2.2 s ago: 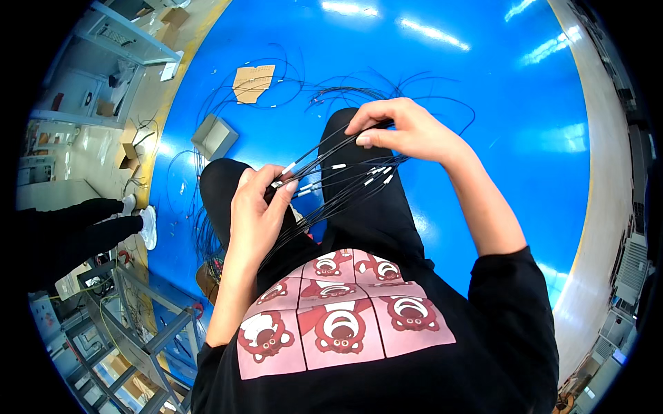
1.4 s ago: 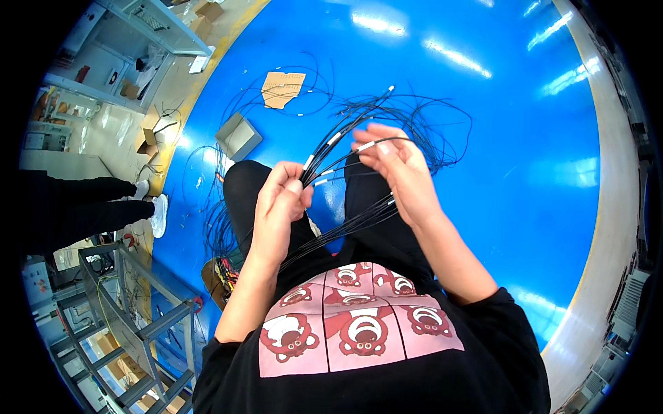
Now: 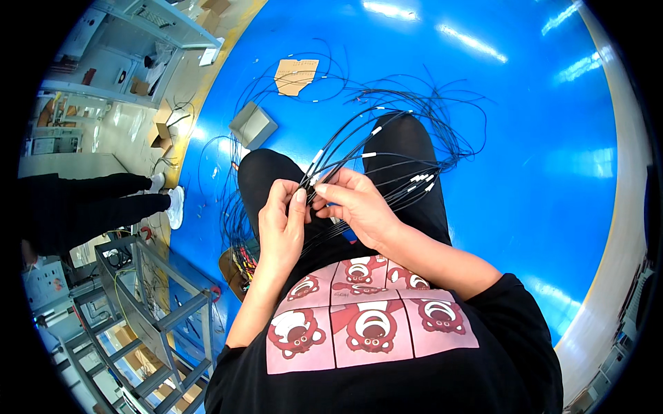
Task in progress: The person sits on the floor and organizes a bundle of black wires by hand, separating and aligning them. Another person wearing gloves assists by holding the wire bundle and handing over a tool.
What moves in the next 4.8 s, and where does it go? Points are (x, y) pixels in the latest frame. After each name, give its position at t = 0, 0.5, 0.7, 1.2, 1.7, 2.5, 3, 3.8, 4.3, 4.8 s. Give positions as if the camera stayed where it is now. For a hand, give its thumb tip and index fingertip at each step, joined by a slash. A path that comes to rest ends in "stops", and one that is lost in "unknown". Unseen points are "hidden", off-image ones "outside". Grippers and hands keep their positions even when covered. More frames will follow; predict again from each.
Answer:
bundle of black wires with white labels: (329, 164) (340, 157) (344, 151) (382, 158) (377, 153) (397, 107) (341, 88) (445, 39) (335, 28) outside
left hand: (302, 191)/(302, 197) (308, 196)/(303, 203) (310, 195)/(306, 203) (305, 220)/(299, 230) (297, 207)/(299, 208) (367, 121)/(374, 137) (161, 72)/(217, 60) (289, 67)/(333, 90) (86, 132)/(158, 95) (104, 153)/(142, 129)
right hand: (323, 183)/(319, 183) (339, 161)/(333, 165) (338, 163)/(320, 167) (413, 122)/(399, 123) (404, 150)/(397, 130) (409, 140)/(412, 117) (439, 186)/(444, 178) (492, 248)/(603, 142) (428, 94)/(426, 76) (600, 107)/(588, 111)

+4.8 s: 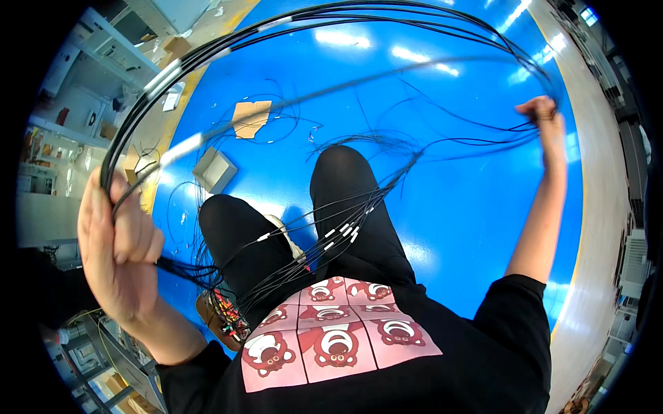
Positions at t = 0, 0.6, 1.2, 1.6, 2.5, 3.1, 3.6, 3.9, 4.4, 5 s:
bundle of black wires with white labels: (280, 23) (296, 164) (301, 167) (322, 155) (312, 181) (320, 189) (337, 196) (337, 199) (331, 202) (326, 201)
left hand: (89, 205)/(115, 186) (272, 190)/(278, 199) (283, 201)/(290, 208) (291, 207)/(299, 216) (287, 212)/(293, 219) (291, 216)/(295, 227) (296, 233)/(300, 242) (300, 239)/(301, 247) (300, 241)/(302, 240) (306, 216)/(305, 226)
right hand: (535, 93)/(524, 100) (366, 135)/(366, 123) (300, 178)/(278, 184) (323, 158)/(301, 166) (313, 188)/(301, 193) (323, 196)/(311, 196) (355, 176)/(344, 179) (347, 185)/(327, 186) (331, 197)/(312, 205) (336, 196)/(332, 202)

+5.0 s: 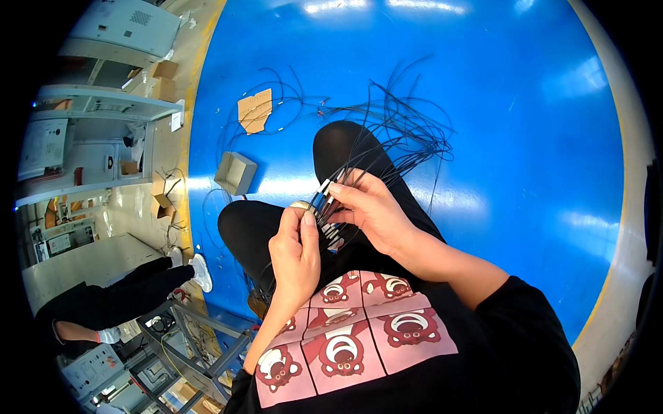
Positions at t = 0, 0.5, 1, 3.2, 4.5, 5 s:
bundle of black wires with white labels: (327, 193) (310, 164) (305, 187) (325, 144) (348, 148) (307, 163)
left hand: (309, 214)/(312, 223) (238, 242)/(247, 250) (289, 213)/(296, 222) (224, 244)/(232, 247) (323, 201)/(326, 210) (294, 190)/(302, 192)
right hand: (336, 185)/(334, 192) (466, 32)/(466, 28) (431, 102)/(428, 103) (381, 82)/(354, 91) (367, 107)/(345, 121) (312, 156)/(294, 170)

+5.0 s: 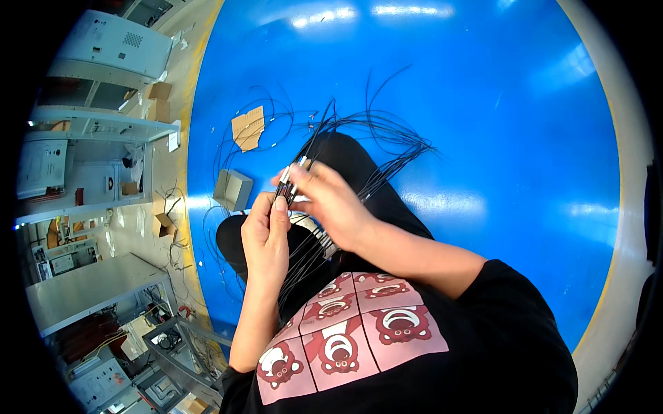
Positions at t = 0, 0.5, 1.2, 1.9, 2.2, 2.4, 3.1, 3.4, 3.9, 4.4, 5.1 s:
bundle of black wires with white labels: (293, 174) (293, 173) (246, 187) (255, 198) (256, 194) (259, 190) (272, 178) (252, 193) (269, 200) (260, 200) (273, 206)
left hand: (282, 199)/(290, 201) (248, 219)/(256, 234) (241, 218)/(251, 222) (229, 243)/(238, 250) (233, 236)/(241, 243) (230, 235)/(239, 243) (222, 245)/(233, 250) (234, 231)/(246, 234) (257, 233)/(264, 225) (246, 231)/(254, 234) (253, 237)/(259, 238)
right hand: (297, 167)/(281, 180) (351, 106)/(346, 112) (273, 210)/(265, 207) (272, 175)/(273, 188) (258, 201)/(259, 208) (266, 191)/(263, 199) (309, 133)/(304, 140) (288, 166)/(281, 176) (259, 209)/(249, 219) (257, 205)/(251, 215) (271, 205)/(256, 215)

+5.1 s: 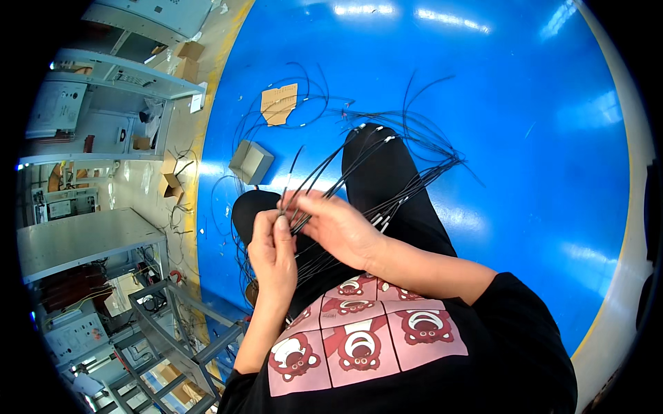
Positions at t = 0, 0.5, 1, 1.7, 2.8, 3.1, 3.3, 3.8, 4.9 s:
bundle of black wires with white labels: (316, 188) (336, 177) (342, 179) (327, 172) (314, 162) (309, 141) (258, 84) (305, 109) (305, 109)
left hand: (282, 217)/(288, 219) (291, 236)/(291, 232) (292, 226)/(297, 216) (293, 143)/(298, 153) (295, 188)/(298, 163) (241, 194)/(239, 188) (209, 154)/(205, 148) (327, 203)/(329, 201) (272, 246)/(279, 248)
right hand: (311, 187)/(291, 194) (372, 107)/(355, 112) (347, 116)/(333, 131) (307, 160)/(296, 180) (309, 114)/(294, 134) (337, 59)/(326, 72) (293, 44)/(288, 63) outside (286, 254)/(277, 248)

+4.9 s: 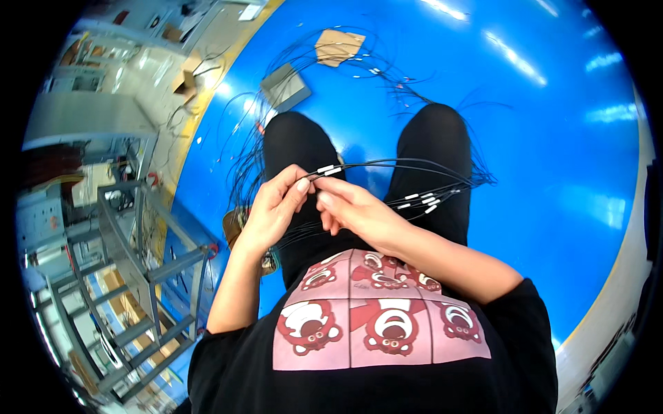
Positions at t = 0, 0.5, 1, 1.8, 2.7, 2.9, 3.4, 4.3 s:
thin bunch of black wires with white labels: (331, 169) (381, 151) (406, 146) (487, 182) (484, 131) (512, 97) (450, 96) (459, 19)
left hand: (304, 182)/(310, 187) (288, 187)/(287, 200) (359, 167)/(360, 171) (350, 193)/(350, 195) (304, 163)/(302, 176) (257, 153)/(261, 167) (219, 158)/(219, 171) (197, 138)/(203, 140)
right hand: (321, 196)/(306, 185) (403, 142)/(377, 146) (443, 133)/(415, 142) (578, 187)/(547, 175) (563, 129)/(547, 122) (601, 113)/(578, 101) (541, 92)/(528, 90) (490, 23)/(474, 24)

